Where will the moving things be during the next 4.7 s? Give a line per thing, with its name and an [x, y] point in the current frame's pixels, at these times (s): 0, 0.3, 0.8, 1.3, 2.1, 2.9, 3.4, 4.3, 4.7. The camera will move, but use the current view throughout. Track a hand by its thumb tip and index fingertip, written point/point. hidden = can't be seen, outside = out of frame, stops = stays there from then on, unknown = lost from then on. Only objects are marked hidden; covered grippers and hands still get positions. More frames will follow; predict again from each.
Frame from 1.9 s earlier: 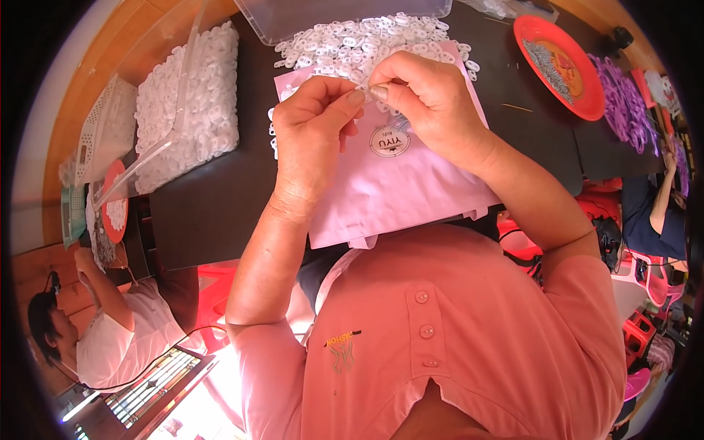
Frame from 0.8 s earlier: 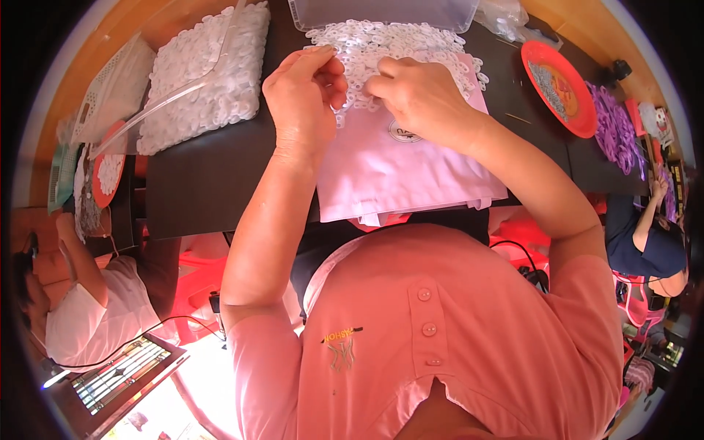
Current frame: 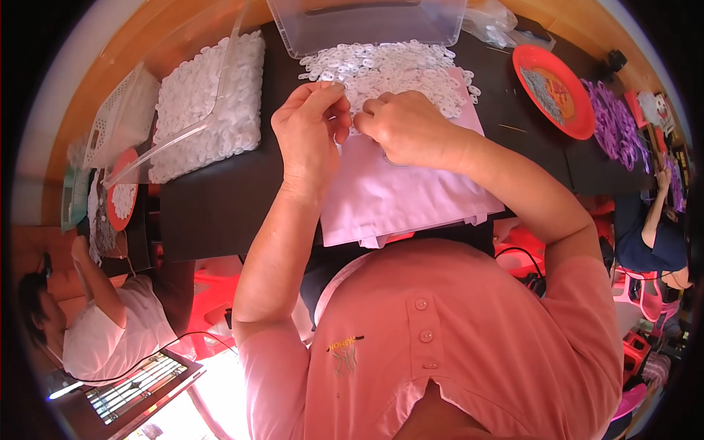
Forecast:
small white plastic clip base: hidden hidden hidden [367, 97] [377, 108] [379, 110] stops
white oval plastic clip cap: hidden [390, 83] [383, 85] [375, 92] [377, 99] [381, 100] [383, 104] stops
left hand: [336, 87]/[337, 91] [353, 92]/[354, 96] [361, 97]/[362, 101] [365, 97]/[365, 104] [380, 114]/[369, 90] [383, 115]/[373, 91] [383, 119]/[376, 93] [382, 120]/[372, 93] [398, 125]/[382, 97]
right hand: [382, 137]/[376, 129] [394, 83]/[388, 78] [392, 87]/[385, 76] [385, 93]/[380, 83] [391, 97]/[384, 92] [394, 98]/[389, 106] [392, 105]/[393, 115] stops

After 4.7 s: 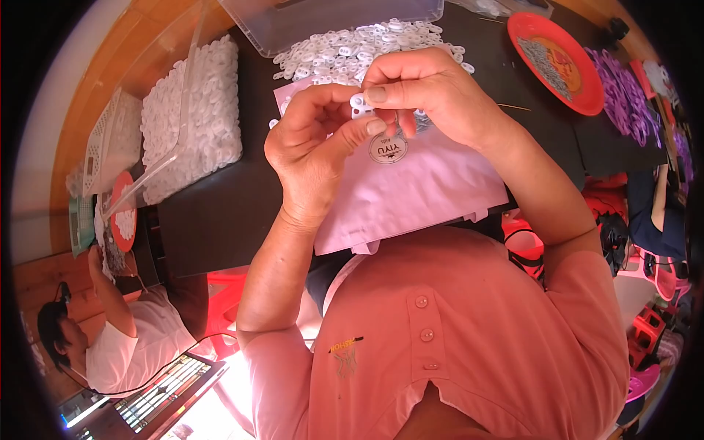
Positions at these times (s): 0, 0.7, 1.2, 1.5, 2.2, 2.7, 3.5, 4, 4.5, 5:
small white plastic clip base: [359, 111] [358, 128] [355, 133] [292, 118] hidden hidden hidden hidden hidden hidden
white oval plastic clip cap: [359, 101] [358, 123] [357, 131] [294, 115] hidden hidden hidden hidden hidden hidden
left hand: [378, 121]/[356, 91] [379, 137]/[354, 112] [380, 142]/[353, 122] [313, 118]/[287, 108] [370, 140]/[371, 130] [368, 135]/[367, 131] [360, 123]/[351, 104] [343, 121]/[331, 104] [339, 105]/[324, 75] [328, 136]/[332, 126]
right hand: [371, 94]/[370, 109] [366, 115]/[377, 131] [367, 124]/[374, 140] [373, 68]/[375, 91] [383, 45]/[392, 70] [378, 56]/[397, 81] [363, 112]/[372, 117] [375, 122]/[378, 119] [364, 109]/[357, 103] [367, 86]/[371, 92]

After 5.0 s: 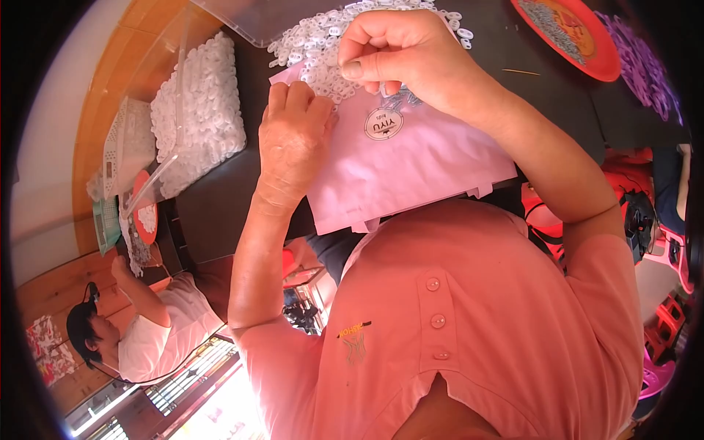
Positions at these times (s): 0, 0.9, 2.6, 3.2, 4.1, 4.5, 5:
small white plastic clip base: hidden [353, 73] [339, 83] [336, 86] [343, 79] hidden hidden
left hand: [328, 117]/[330, 107] [353, 83]/[352, 78] [331, 84]/[335, 88] [335, 92]/[340, 93] [339, 83]/[342, 86] [353, 87]/[352, 90] [387, 96]/[385, 95]
right hand: [348, 64]/[355, 69] [355, 57]/[358, 55] [365, 76]/[353, 69] [360, 86]/[348, 83] [362, 74]/[355, 70] [355, 74]/[361, 75] [292, 98]/[283, 94]

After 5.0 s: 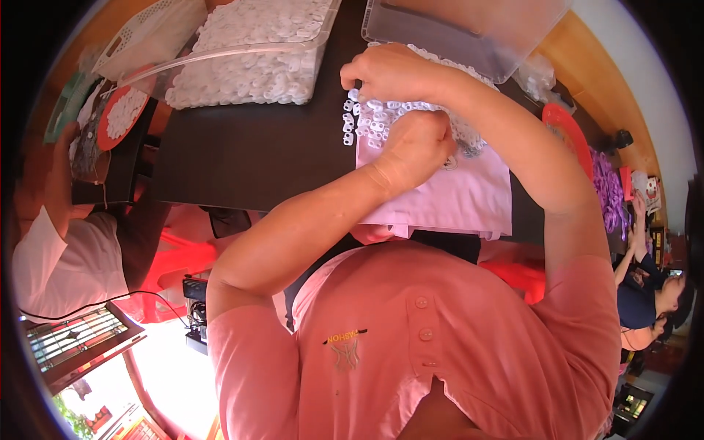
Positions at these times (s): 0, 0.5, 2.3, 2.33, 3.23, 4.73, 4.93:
small white plastic clip base: hidden hidden hidden hidden [453, 96] [463, 114] [462, 115]
white oval plastic clip cap: hidden [434, 50] [467, 91] [466, 91] [464, 92] [466, 105] [464, 107]
left hand: [446, 140]/[442, 138] [430, 105]/[428, 111] [448, 95]/[446, 98] [448, 95]/[447, 98] [449, 97]/[447, 100] [472, 126]/[465, 97] [469, 128]/[464, 101]
right hand: [365, 94]/[358, 86] [434, 57]/[442, 54] [472, 95]/[469, 91] [472, 96]/[469, 91] [472, 97]/[469, 90] [478, 103]/[466, 113] [477, 106]/[466, 120]

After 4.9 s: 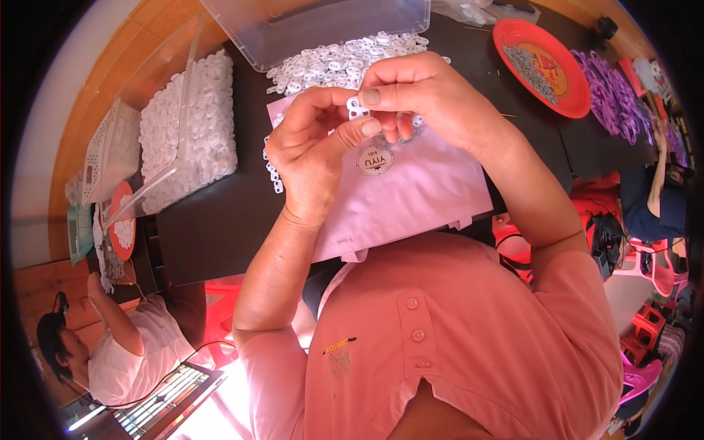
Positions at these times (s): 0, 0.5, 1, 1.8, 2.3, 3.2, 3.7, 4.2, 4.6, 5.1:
small white plastic clip base: [357, 113] [357, 119] [359, 124] [161, 111] hidden hidden hidden hidden hidden hidden
white oval plastic clip cap: [355, 103] [356, 111] [358, 117] [162, 109] hidden hidden hidden hidden hidden hidden
left hand: [373, 123]/[353, 96] [379, 130]/[355, 105] [379, 133]/[354, 112] [166, 114]/[147, 114] [354, 160]/[352, 150] [341, 141]/[342, 137] [345, 155]/[346, 151] [334, 108]/[341, 118] [305, 141]/[302, 139] [308, 157]/[307, 150]
right hand: [364, 96]/[367, 114] [365, 104]/[370, 122] [364, 110]/[375, 128] [372, 67]/[378, 87] [364, 72]/[377, 95] [360, 91]/[364, 102] [358, 96]/[364, 107] [352, 115]/[348, 108] [357, 116]/[356, 115] [355, 123]/[358, 124]

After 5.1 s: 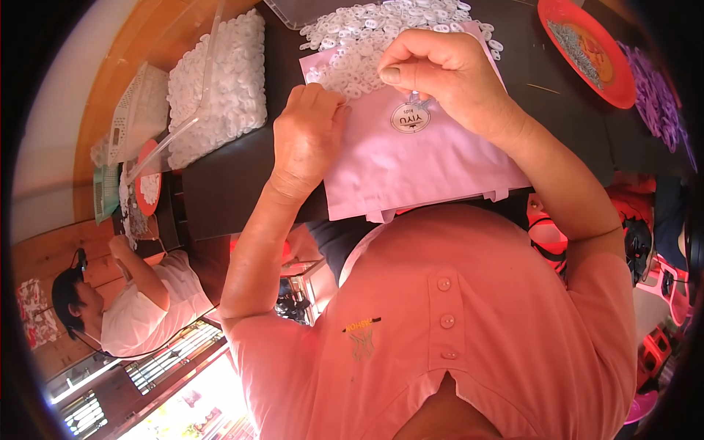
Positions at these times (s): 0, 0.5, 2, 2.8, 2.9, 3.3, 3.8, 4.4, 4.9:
left hand: [340, 113]/[339, 104] [332, 110]/[331, 100] [363, 68]/[373, 58] [363, 70]/[367, 61] [363, 72]/[367, 62] [366, 77]/[368, 65] stops
right hand: [389, 75]/[393, 78] [391, 74]/[394, 76] [394, 67]/[390, 66] [391, 71]/[391, 67] [393, 67]/[393, 64] [400, 67]/[392, 62] [392, 75]/[387, 73] [400, 65]/[392, 60] [399, 67]/[391, 62]

